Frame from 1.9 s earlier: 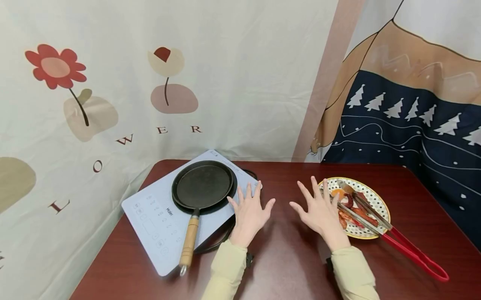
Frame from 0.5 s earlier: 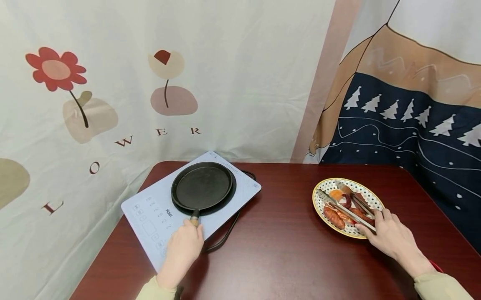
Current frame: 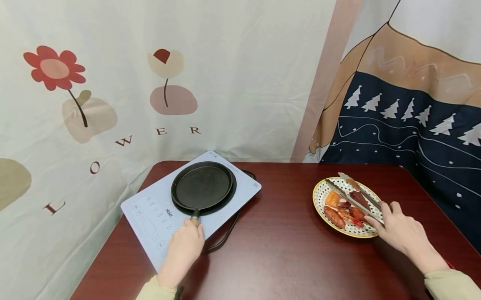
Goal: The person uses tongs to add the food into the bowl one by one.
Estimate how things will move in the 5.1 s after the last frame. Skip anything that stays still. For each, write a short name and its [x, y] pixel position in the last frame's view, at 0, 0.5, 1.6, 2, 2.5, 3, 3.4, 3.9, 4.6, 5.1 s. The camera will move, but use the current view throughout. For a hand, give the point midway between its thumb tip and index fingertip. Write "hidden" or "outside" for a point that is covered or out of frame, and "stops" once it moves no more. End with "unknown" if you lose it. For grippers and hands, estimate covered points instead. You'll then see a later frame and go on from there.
metal tongs with red handles: [380, 217] [395, 221] [396, 226] [393, 223] [401, 228] [398, 228] [396, 228] [393, 221] [375, 211] [330, 194]
dark red rectangular piece of meat: [358, 200] [358, 200] [358, 200] [360, 201] [361, 203] [359, 202] [358, 200] [355, 194] [334, 182] [291, 171]
right hand: [370, 214] [391, 224] [393, 232] [389, 228] [395, 236] [392, 234] [390, 231] [390, 225] [366, 212] [319, 195]

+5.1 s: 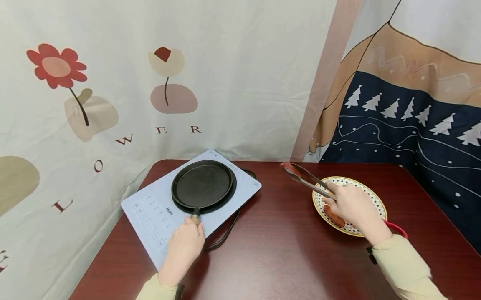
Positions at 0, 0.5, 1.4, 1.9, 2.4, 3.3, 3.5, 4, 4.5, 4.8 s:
metal tongs with red handles: [329, 193] [278, 186] [241, 177] [240, 178] [241, 173] [286, 190] [304, 195] [350, 214] [387, 223] [402, 231]
dark red rectangular piece of meat: [291, 170] [244, 170] [212, 167] stops
right hand: [319, 194] [270, 189] [234, 179] [232, 179] [235, 177] [276, 191] [294, 196] [338, 213] [371, 221] [391, 230]

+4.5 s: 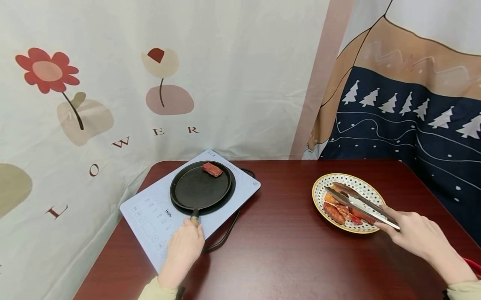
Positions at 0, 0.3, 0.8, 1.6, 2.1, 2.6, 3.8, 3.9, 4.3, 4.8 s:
metal tongs with red handles: [388, 219] [403, 227] [414, 234] [407, 226] [406, 223] [408, 226] [411, 221] [409, 219] [401, 215] [381, 208]
brown chicken drumstick: [361, 216] [361, 216] [361, 216] [370, 207] [369, 203] [368, 205] [372, 199] [371, 199] [363, 194] [345, 188]
right hand: [372, 218] [391, 226] [404, 233] [400, 229] [400, 226] [401, 229] [405, 223] [404, 222] [395, 220] [373, 211]

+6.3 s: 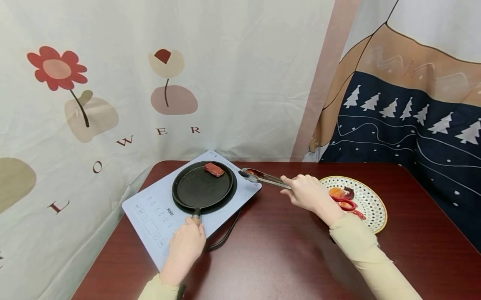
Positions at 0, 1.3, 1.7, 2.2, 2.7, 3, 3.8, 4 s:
metal tongs with red handles: [282, 183] [233, 180] [231, 177] [225, 177] [220, 178] stops
brown chicken drumstick: [254, 174] [209, 172] [208, 170] [204, 170] [201, 171] [199, 175] stops
right hand: [275, 188] [227, 183] [226, 180] [219, 179] [213, 178] [212, 180] stops

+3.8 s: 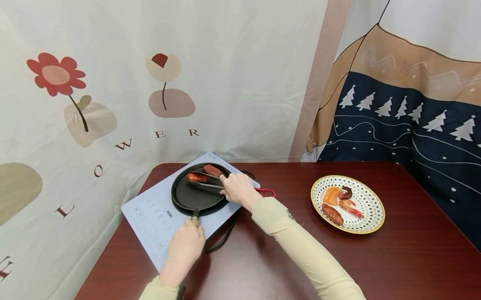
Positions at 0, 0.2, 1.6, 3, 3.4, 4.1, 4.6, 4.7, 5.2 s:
metal tongs with red handles: [220, 183] [220, 183] [302, 205] [389, 229] [389, 230] [390, 231] [390, 228] [388, 227] [371, 218]
shrimp with red tail: [350, 208] [350, 208] [350, 208] [350, 208] [351, 207] [358, 210] [356, 207] [354, 204] [337, 196]
right hand: [213, 185] [213, 184] [292, 206] [386, 233] [384, 234] [389, 239] [388, 237] [386, 235] [365, 224]

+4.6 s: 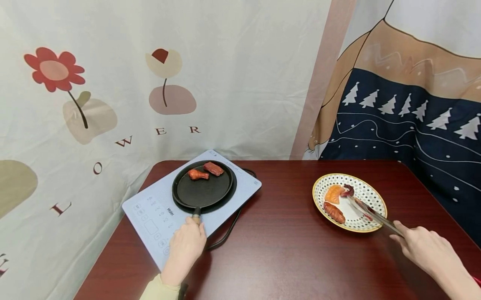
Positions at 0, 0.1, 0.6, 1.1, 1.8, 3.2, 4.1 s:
metal tongs with red handles: [392, 227] [391, 226] [374, 217] [335, 201] [280, 190] [214, 186] [210, 192]
shrimp with red tail: [358, 206] [357, 203] [340, 195] [303, 181] [250, 174] [194, 182] [190, 186]
right hand: [391, 236] [388, 234] [367, 223] [327, 206] [273, 193] [210, 186] [204, 192]

